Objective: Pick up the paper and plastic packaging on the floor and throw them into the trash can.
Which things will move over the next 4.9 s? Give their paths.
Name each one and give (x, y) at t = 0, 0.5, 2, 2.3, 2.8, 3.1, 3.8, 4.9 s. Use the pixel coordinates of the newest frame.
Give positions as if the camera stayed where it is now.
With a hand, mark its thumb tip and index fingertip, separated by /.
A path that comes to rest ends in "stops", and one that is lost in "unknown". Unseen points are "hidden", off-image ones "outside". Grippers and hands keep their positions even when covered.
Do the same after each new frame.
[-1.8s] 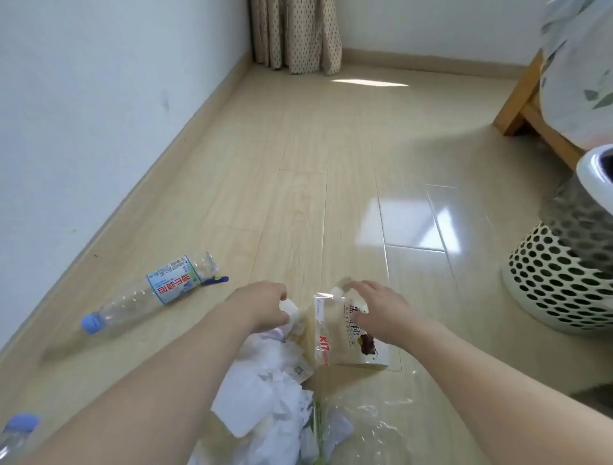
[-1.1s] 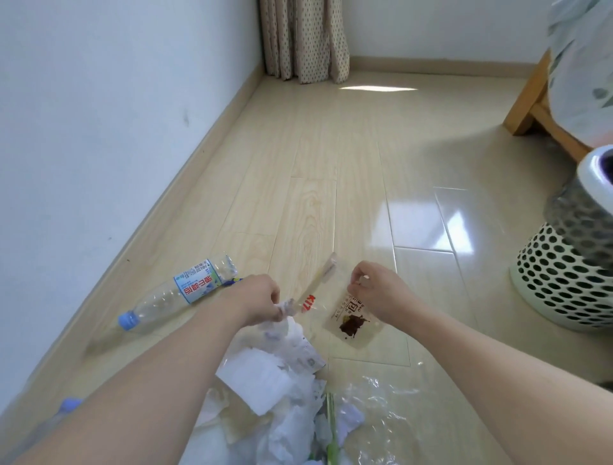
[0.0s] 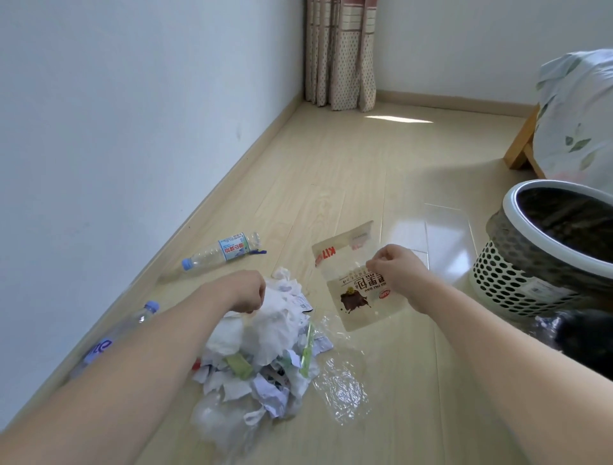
beige printed snack pouch: (356, 278) (354, 287) outside (609, 411) stops
white paper piece: hidden hidden (571, 357) (565, 423) stops
small white paper scrap: hidden hidden hidden hidden hidden (293, 267) (274, 267) (554, 292)
small white paper scrap: hidden hidden hidden hidden hidden hidden (292, 283) (606, 327)
left hand: (251, 301)/(255, 307) (261, 304)/(260, 306) outside (611, 336)/outside (385, 255)/(391, 260) (277, 254)/(285, 258) (265, 258)/(268, 260) (542, 279)/(549, 285)
right hand: (368, 262)/(372, 264) (369, 269)/(370, 270) outside outside (440, 279)/(429, 273) (348, 279)/(340, 275) (302, 285)/(299, 284) outside

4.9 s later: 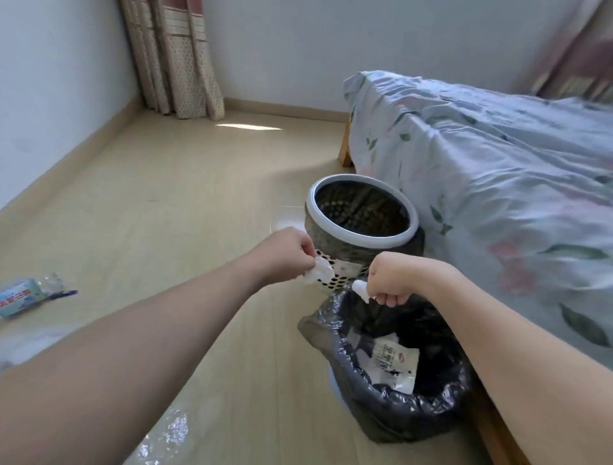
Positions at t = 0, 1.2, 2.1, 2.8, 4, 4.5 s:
clear plastic film: (187, 406) (187, 406) (213, 333) (213, 345) (405, 324) (376, 387)
long green wrapper: (127, 398) (127, 398) hidden hidden (390, 304) (380, 360)
left hand: (307, 261)/(311, 265) (107, 353)/(120, 344) (138, 366)/(125, 363) (141, 377)/(142, 381) (383, 291)/(380, 297) (371, 326)/(371, 329)
right hand: (372, 288)/(376, 299) (195, 345)/(194, 302) (209, 301)/(214, 302) (218, 303)/(223, 306) (428, 282)/(435, 288) (391, 373)/(393, 376)

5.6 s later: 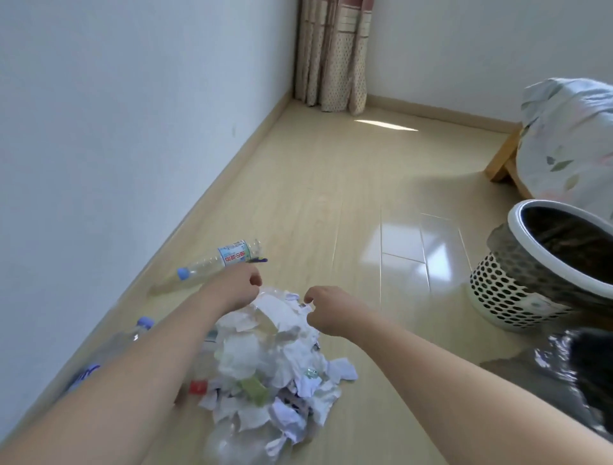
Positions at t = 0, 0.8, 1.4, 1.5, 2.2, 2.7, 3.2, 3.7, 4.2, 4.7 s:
long white paper strip: (276, 309) (284, 285) (401, 268) (480, 276) outside stops
crumpled white paper scrap: hidden (307, 320) (477, 296) (559, 302) hidden hidden hidden hidden hidden hidden
translucent plastic bag: (244, 284) (244, 284) (244, 284) (244, 284) (244, 284) (244, 284) (244, 284) (239, 282) (210, 267) (212, 270)
left hand: (251, 286)/(261, 288) (275, 284)/(271, 298) (388, 236)/(403, 233) (457, 239)/(474, 234) outside (421, 282)/(422, 287) (207, 283)/(216, 287) (216, 278)/(222, 283) (188, 257)/(201, 254) (160, 262)/(171, 263)
right hand: (316, 311)/(306, 297) (314, 320)/(320, 328) (495, 304)/(494, 314) (577, 312)/(576, 330) outside (512, 304)/(504, 309) (293, 311)/(288, 301) (269, 278)/(261, 274) (239, 288)/(244, 279) (287, 276)/(281, 276)

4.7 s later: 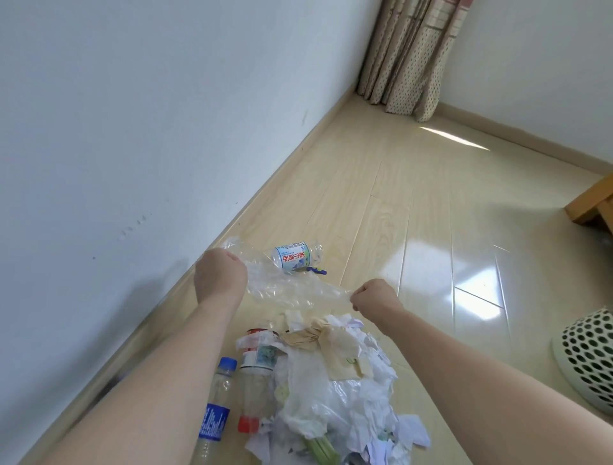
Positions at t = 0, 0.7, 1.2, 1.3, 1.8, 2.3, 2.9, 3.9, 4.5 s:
translucent plastic bag: (283, 283) (296, 291) (305, 273) (335, 279) outside outside outside hidden hidden
thin white paper scrap: hidden (345, 334) (406, 352) (424, 349) outside outside hidden hidden hidden
left hand: (227, 264)/(237, 266) (269, 256)/(273, 244) (274, 227)/(289, 218) (293, 217)/(310, 210) outside outside outside outside (335, 326)/(343, 321)
right hand: (364, 304)/(356, 301) (358, 351)/(357, 347) (400, 320)/(407, 330) (423, 320)/(428, 326) outside outside outside outside (403, 358)/(393, 338)

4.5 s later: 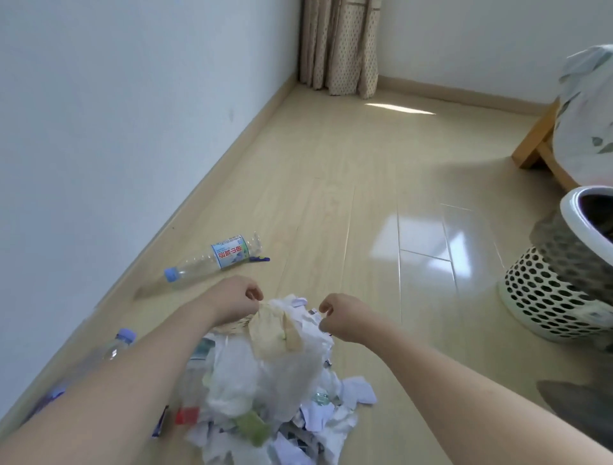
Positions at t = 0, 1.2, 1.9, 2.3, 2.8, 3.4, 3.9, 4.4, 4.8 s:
cream crumpled tissue: (273, 331) (266, 303) outside outside stops
small white paper scrap: (316, 316) (352, 321) outside outside stops
brown crumpled paper: (233, 326) (233, 326) (233, 326) (233, 326) (233, 326) (233, 326) (266, 311) (255, 306) (262, 302)
left hand: (255, 306)/(266, 300) (267, 280)/(269, 284) outside outside (320, 292)/(325, 296) (221, 308)/(230, 311) (241, 314)/(245, 309) (224, 319)/(231, 316) (258, 320)/(250, 323)
right hand: (325, 323)/(320, 307) (370, 316)/(372, 330) outside outside (415, 317)/(397, 311) (286, 366)/(289, 357) (278, 368)/(280, 367) (286, 338)/(293, 338) (299, 330)/(309, 330)

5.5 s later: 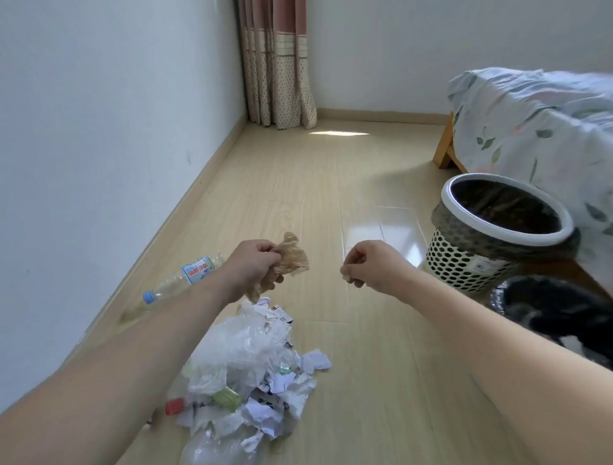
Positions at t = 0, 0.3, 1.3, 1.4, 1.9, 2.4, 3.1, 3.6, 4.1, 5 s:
brown crumpled paper: (284, 263) (429, 259) hidden hidden hidden hidden hidden hidden hidden hidden
torn white paper piece: hidden hidden (304, 392) (304, 392) (304, 392) (307, 360) (506, 300) (524, 323) stops
tiny white paper scrap: hidden hidden hidden hidden (310, 360) (342, 341) (570, 305) hidden hidden hidden
pale lilac paper scrap: hidden hidden hidden hidden hidden hidden hidden (333, 367) (333, 367) (347, 371)
left hand: (278, 259)/(286, 261) (427, 252)/(440, 258) (349, 312)/(355, 315) (318, 334)/(325, 336) (311, 376)/(296, 371) (305, 344)/(300, 351) (520, 286)/(517, 283) (454, 279)/(461, 279) (308, 329)/(315, 330) (311, 334)/(321, 333)
right hand: (346, 272)/(347, 273) (499, 257)/(495, 262) (410, 302)/(399, 300) (375, 323)/(363, 318) (317, 359)/(317, 350) (351, 339)/(348, 348) (573, 299)/(576, 305) (543, 293)/(526, 290) (358, 348)/(355, 350) (354, 376)/(356, 370)

